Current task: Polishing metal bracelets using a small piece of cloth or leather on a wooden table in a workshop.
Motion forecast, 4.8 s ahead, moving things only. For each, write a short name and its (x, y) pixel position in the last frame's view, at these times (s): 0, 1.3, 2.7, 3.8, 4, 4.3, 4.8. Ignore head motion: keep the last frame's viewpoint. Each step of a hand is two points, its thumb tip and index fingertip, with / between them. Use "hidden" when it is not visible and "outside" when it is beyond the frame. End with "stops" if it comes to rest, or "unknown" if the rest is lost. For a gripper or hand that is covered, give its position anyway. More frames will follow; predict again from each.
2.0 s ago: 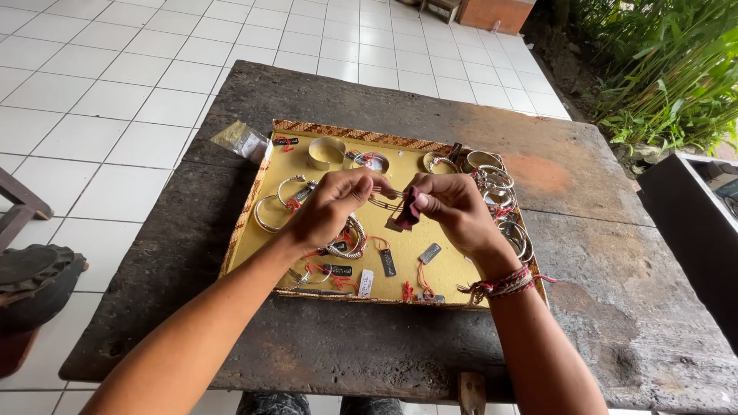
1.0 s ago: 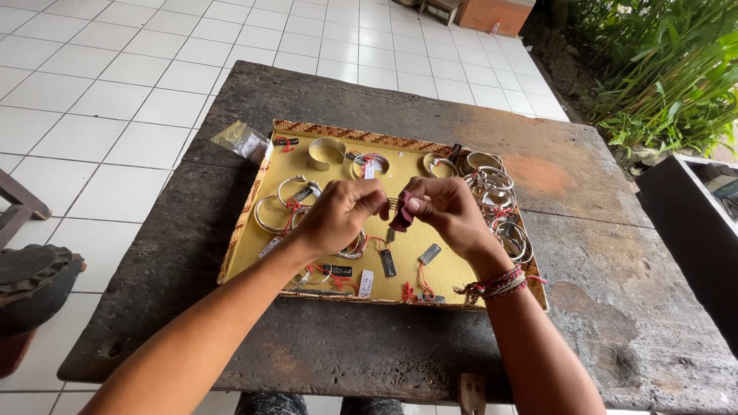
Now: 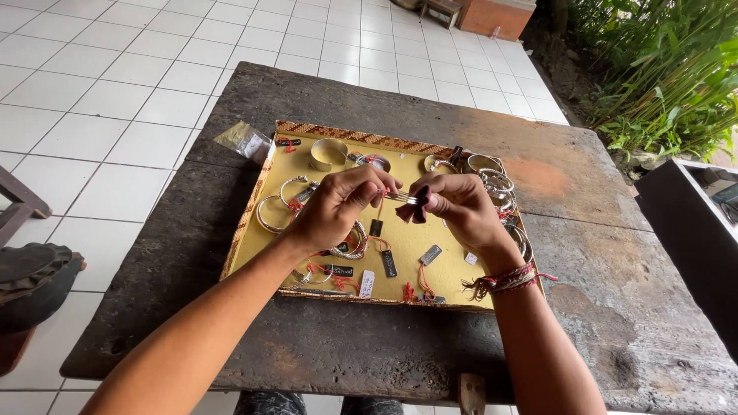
small maroon polishing cloth: (414, 206) (399, 210) (407, 195) (415, 201) (406, 202) (409, 204) (413, 201)
multi-strand silver bangle with tag: (399, 197) (392, 194) (391, 183) (396, 193) stops
left hand: (379, 181)/(374, 210) (385, 191)/(380, 211) (375, 176)/(387, 154) (379, 181)/(388, 203) (380, 189)/(379, 217) (368, 170)/(395, 183) (378, 182)/(373, 207)
right hand: (419, 201)/(411, 210) (399, 208)/(394, 213) (412, 193)/(404, 196) (417, 187)/(411, 198) (403, 194)/(400, 204) (408, 192)/(404, 204) (416, 189)/(410, 200)

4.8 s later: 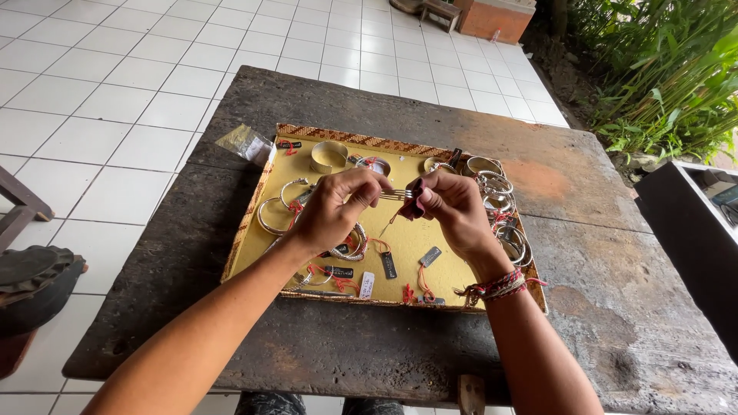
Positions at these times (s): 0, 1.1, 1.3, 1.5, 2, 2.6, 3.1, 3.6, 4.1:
small maroon polishing cloth: (413, 202) (432, 195) (431, 194) (424, 192) (396, 204) (409, 193) (412, 181) (420, 178) (391, 183)
multi-strand silver bangle with tag: (395, 195) (405, 189) (405, 188) (403, 190) (388, 204) (392, 188) (402, 181) (403, 187) (391, 197)
left hand: (378, 183)/(373, 208) (389, 198)/(397, 190) (388, 193)/(396, 188) (387, 190)/(392, 194) (375, 203)/(386, 205) (370, 176)/(378, 179) (390, 191)/(391, 193) (401, 196)/(395, 210) (394, 209)/(393, 227)
right hand: (415, 190)/(410, 201) (437, 179)/(431, 193) (439, 178)/(431, 192) (434, 181)/(425, 193) (390, 203)/(388, 203) (413, 189)/(411, 193) (415, 181)/(414, 176) (424, 178)/(426, 168) (402, 190)/(388, 192)

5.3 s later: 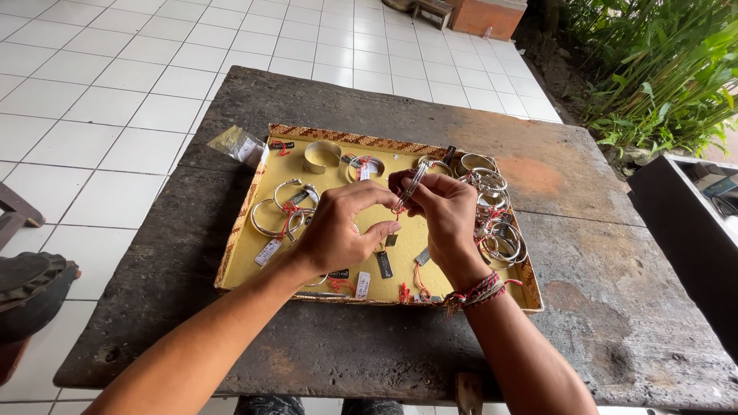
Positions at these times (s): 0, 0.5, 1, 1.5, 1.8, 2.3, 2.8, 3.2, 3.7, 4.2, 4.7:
small maroon polishing cloth: (400, 182) (398, 183) (396, 183) (401, 182) (404, 172) (394, 187) (448, 160) (479, 151) (473, 160) (506, 140) (496, 136)
multi-strand silver bangle with tag: (412, 186) (407, 190) (408, 193) (404, 193) (400, 208) (403, 184) (453, 162) (461, 152) (471, 170) (477, 179) (477, 179)
left hand: (400, 220)/(402, 208) (395, 215)/(399, 212) (395, 215)/(397, 217) (394, 214)/(395, 222) (393, 216)/(395, 222) (387, 202)/(393, 208) (375, 186)/(381, 171) (351, 164)/(353, 164) (352, 171)/(356, 170) (330, 147)/(331, 140) (348, 176)/(362, 163)
right hand: (402, 179)/(405, 182) (400, 180)/(404, 182) (398, 183)/(402, 185) (402, 180)/(406, 177) (401, 178)/(395, 178) (394, 194)/(396, 193) (448, 156)/(450, 156) (473, 155)/(475, 150) (471, 164)/(474, 157) (510, 128)/(508, 128) (495, 125)/(495, 123)

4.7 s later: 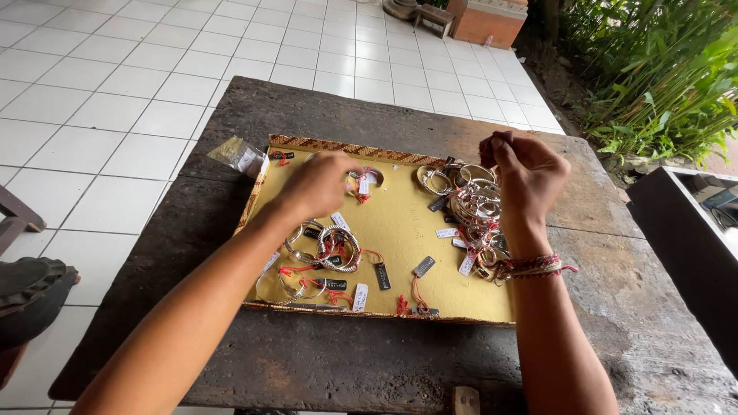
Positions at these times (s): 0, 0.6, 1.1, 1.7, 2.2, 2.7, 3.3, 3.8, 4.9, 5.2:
small maroon polishing cloth: (494, 148) (478, 151) (449, 159) (391, 178) (390, 182) (392, 174) (390, 180) (388, 179) (389, 179) (398, 171)
wide ridged silver cuff bracelet: (366, 181) (366, 181) (360, 166) (370, 189) (379, 198) (383, 199) (383, 200) (388, 193) (382, 201) (385, 193)
left hand: (346, 185)/(361, 172) (325, 183)/(338, 168) (352, 170)/(360, 171) (355, 187)/(360, 191) (370, 200)/(376, 202) (375, 207)/(378, 218) (370, 201)/(375, 214) (376, 209)/(383, 221) (375, 205)/(378, 216) (382, 212)/(385, 212)
right hand: (492, 137)/(493, 135) (476, 142)/(477, 140) (455, 154)/(453, 150) (413, 159)/(388, 165) (389, 180)/(390, 174) (396, 183)/(396, 172) (393, 183)/(395, 176) (396, 181)/(396, 179) (393, 185)/(394, 177) (403, 181)/(400, 172)

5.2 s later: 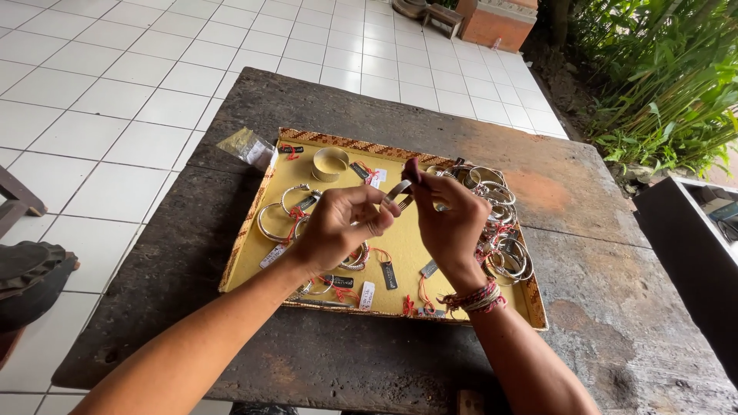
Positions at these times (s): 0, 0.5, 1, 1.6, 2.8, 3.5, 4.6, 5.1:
small maroon polishing cloth: (412, 173) (409, 177) (400, 190) (394, 177) (386, 199) (395, 186) stops
wide ridged silver cuff bracelet: (400, 195) (401, 187) (388, 185) (385, 193) (384, 205) (400, 201) (400, 202) (401, 193)
left hand: (396, 214)/(397, 214) (392, 211)/(398, 208) (389, 203)/(394, 207) (377, 195)/(395, 199) (392, 206)/(392, 231) (393, 215)/(400, 228) (389, 216)/(394, 232) (389, 211)/(394, 229)
right hand: (416, 183)/(414, 174) (410, 183)/(411, 177) (400, 187)/(401, 185) (400, 189)/(397, 172) (391, 197)/(384, 194) (403, 195)/(401, 181) (404, 190)/(402, 181) (408, 192)/(407, 178)

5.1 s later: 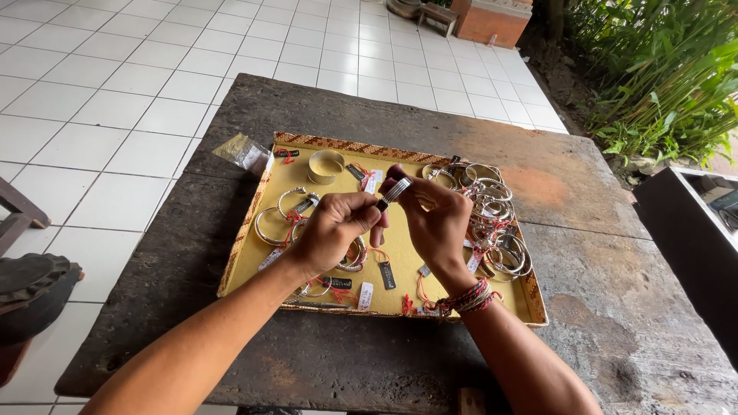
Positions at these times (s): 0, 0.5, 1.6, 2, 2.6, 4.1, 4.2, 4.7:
small maroon polishing cloth: (392, 182) (387, 184) (405, 174) (374, 189) (394, 181) (387, 188) (386, 187) (385, 197)
wide ridged silver cuff bracelet: (394, 193) (387, 198) (375, 181) (374, 193) (391, 199) (391, 198) (390, 197) (383, 204)
left hand: (383, 211)/(388, 229) (378, 209)/(386, 227) (363, 189)/(376, 206) (374, 199)/(380, 225) (383, 214)/(390, 233) stops
right hand: (401, 192)/(400, 177) (393, 189)/(385, 178) (415, 179)/(407, 165) (391, 194)/(374, 189) (399, 188)/(390, 180) (396, 193)/(388, 177) (397, 190)/(389, 178) (390, 189)/(380, 181)

